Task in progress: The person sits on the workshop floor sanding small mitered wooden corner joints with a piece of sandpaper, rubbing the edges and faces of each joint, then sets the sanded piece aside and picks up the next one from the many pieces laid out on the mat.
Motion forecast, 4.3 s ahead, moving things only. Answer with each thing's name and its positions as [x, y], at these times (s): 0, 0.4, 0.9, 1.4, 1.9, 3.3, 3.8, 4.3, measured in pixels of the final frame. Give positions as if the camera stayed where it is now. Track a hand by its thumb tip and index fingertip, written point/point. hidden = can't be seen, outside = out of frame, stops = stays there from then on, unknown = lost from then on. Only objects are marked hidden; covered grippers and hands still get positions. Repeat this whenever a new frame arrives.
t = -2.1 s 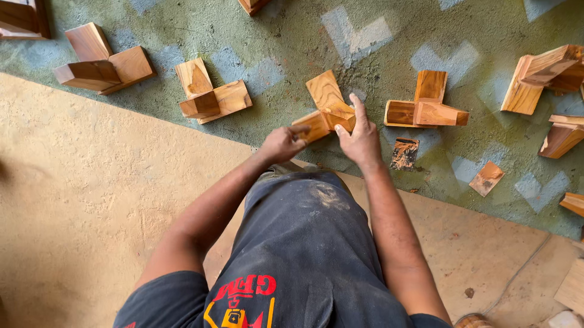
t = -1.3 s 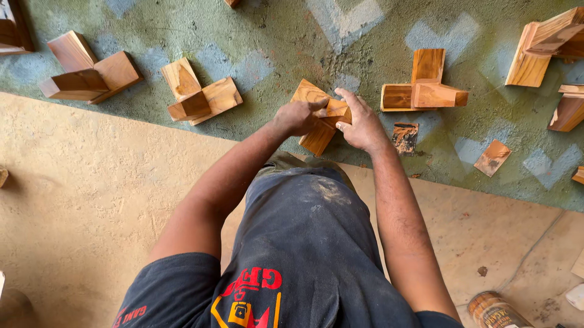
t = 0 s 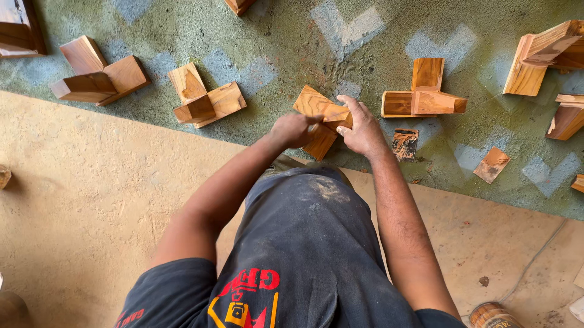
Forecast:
L-shaped wooden corner joint with tapered leg: [324, 117] [325, 118] [326, 117] [332, 114] [330, 114] [330, 114] [332, 115] [327, 96]
left hand: [318, 129]/[321, 119] [300, 134]/[314, 116] [290, 128]/[297, 111] [296, 117]/[298, 96] [318, 115]/[325, 89] [311, 137]/[318, 114] [295, 120]/[303, 111] [307, 122]/[313, 106]
right hand: [337, 130]/[340, 97] [338, 129]/[341, 97] [332, 119]/[360, 100] [328, 117]/[325, 89] [326, 118]/[327, 87] [326, 118]/[326, 89] [325, 112]/[341, 94] [333, 124]/[327, 101]

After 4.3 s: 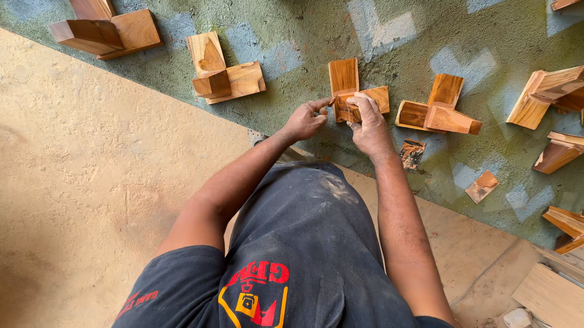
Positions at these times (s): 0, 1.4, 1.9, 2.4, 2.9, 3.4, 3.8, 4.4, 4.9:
L-shaped wooden corner joint with tapered leg: [351, 95] [353, 95] [353, 95] [349, 94] [349, 94] [358, 102] stops
left hand: [322, 118]/[330, 102] [334, 132]/[334, 105] [332, 147]/[334, 147] [302, 117]/[303, 101] [293, 114]/[293, 97] [316, 107]/[329, 101] [313, 102]/[333, 103] [336, 106]/[356, 101] [323, 107]/[339, 104]
right hand: [351, 124]/[351, 100] [351, 124]/[351, 100] [349, 125]/[351, 101] [336, 119]/[369, 87] [349, 132]/[373, 99] [354, 127]/[373, 82] stops

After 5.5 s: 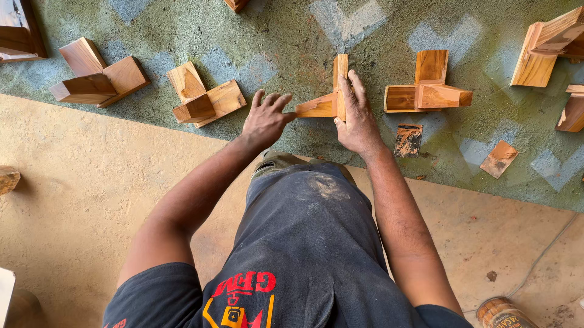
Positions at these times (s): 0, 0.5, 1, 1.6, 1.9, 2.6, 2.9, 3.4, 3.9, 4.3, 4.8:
L-shaped wooden corner joint with tapered leg: [333, 98] [333, 101] [336, 111] [339, 109] [343, 112] [339, 105] [343, 102] [331, 93] [330, 115] [322, 116] [328, 102]
left hand: [283, 119]/[297, 116] [273, 116]/[289, 108] [272, 125]/[276, 111] [283, 123]/[287, 109] [289, 125]/[293, 108] [317, 131]/[336, 127] [326, 116]/[341, 112] [288, 128]/[300, 120] [304, 113]/[316, 98] [297, 132]/[315, 122] [275, 122]/[280, 106]
right hand: [338, 119]/[343, 75] [335, 127]/[344, 87] [333, 151]/[343, 126] [335, 101]/[363, 71] [382, 70]/[368, 82] [376, 70]/[363, 84] [373, 67]/[362, 82] [344, 83]/[348, 83] [338, 99]/[325, 111] [338, 103]/[324, 114] [340, 114]/[334, 104]

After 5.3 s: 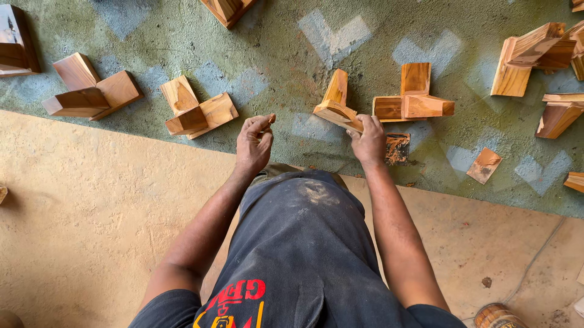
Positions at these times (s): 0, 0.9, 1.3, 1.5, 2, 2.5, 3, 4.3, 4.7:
L-shaped wooden corner joint with tapered leg: [338, 108] [334, 112] [334, 113] [333, 115] [332, 128] [337, 117] [339, 102] [398, 41] [398, 41]
left hand: [267, 131]/[274, 117] [322, 133]/[326, 112] [307, 158]/[319, 148] [291, 151]/[296, 137] [281, 144]/[281, 128] [298, 144]/[302, 128] [332, 118]/[357, 110] [223, 153]/[225, 135] [209, 157]/[208, 139]
right hand: [349, 130]/[358, 116] [334, 128]/[337, 109] [335, 128]/[338, 110] [338, 133]/[335, 121] [321, 167]/[348, 137] [341, 140]/[379, 122] [333, 119]/[371, 103] [240, 134]/[227, 92] [227, 129]/[213, 95]

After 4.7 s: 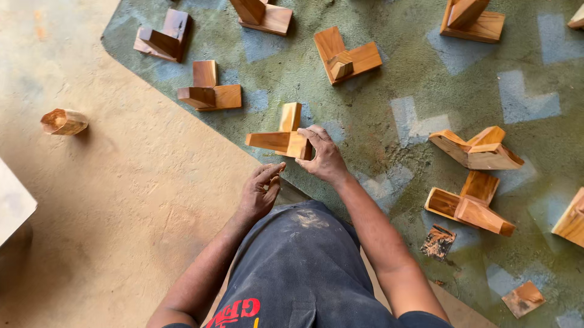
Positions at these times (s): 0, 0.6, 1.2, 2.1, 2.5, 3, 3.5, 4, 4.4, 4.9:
L-shaped wooden corner joint with tapered leg: [287, 138] [327, 130] [327, 129] [327, 123] stops
left hand: [277, 180]/[284, 165] [301, 134]/[303, 134] [304, 120]/[305, 123] [319, 146]/[333, 137] [319, 143]/[334, 127] [307, 158]/[329, 140] [315, 153]/[335, 136] [307, 158]/[327, 141] [304, 154]/[324, 140] [306, 149]/[324, 139]
right hand: [299, 162]/[302, 132] [311, 151]/[334, 123] [334, 117]/[344, 120] [351, 128]/[346, 127] stops

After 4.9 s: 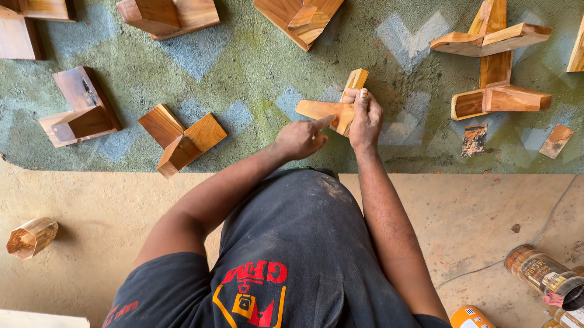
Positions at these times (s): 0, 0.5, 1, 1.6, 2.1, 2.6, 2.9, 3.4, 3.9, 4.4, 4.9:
L-shaped wooden corner joint with tapered leg: [339, 108] [339, 108] [337, 111] [354, 114] [353, 111] [355, 111] [357, 110] [359, 110] [357, 107] stops
left hand: [322, 139]/[331, 116] [325, 133]/[335, 112] [305, 137]/[303, 137] [339, 141]/[342, 120] [351, 143]/[365, 115] [343, 143]/[360, 112] [344, 146]/[365, 119] [323, 152]/[340, 138] [334, 143]/[360, 132] [327, 146]/[348, 140] [355, 131]/[371, 114]
right hand: [364, 92]/[348, 94] [364, 92]/[349, 95] [345, 134]/[365, 92] [398, 88]/[387, 80] [396, 85]/[388, 77] [400, 84]/[389, 77] [404, 85]/[393, 78] [408, 84]/[397, 80] [404, 80]/[395, 77] [403, 78]/[394, 75] [399, 79]/[389, 74]

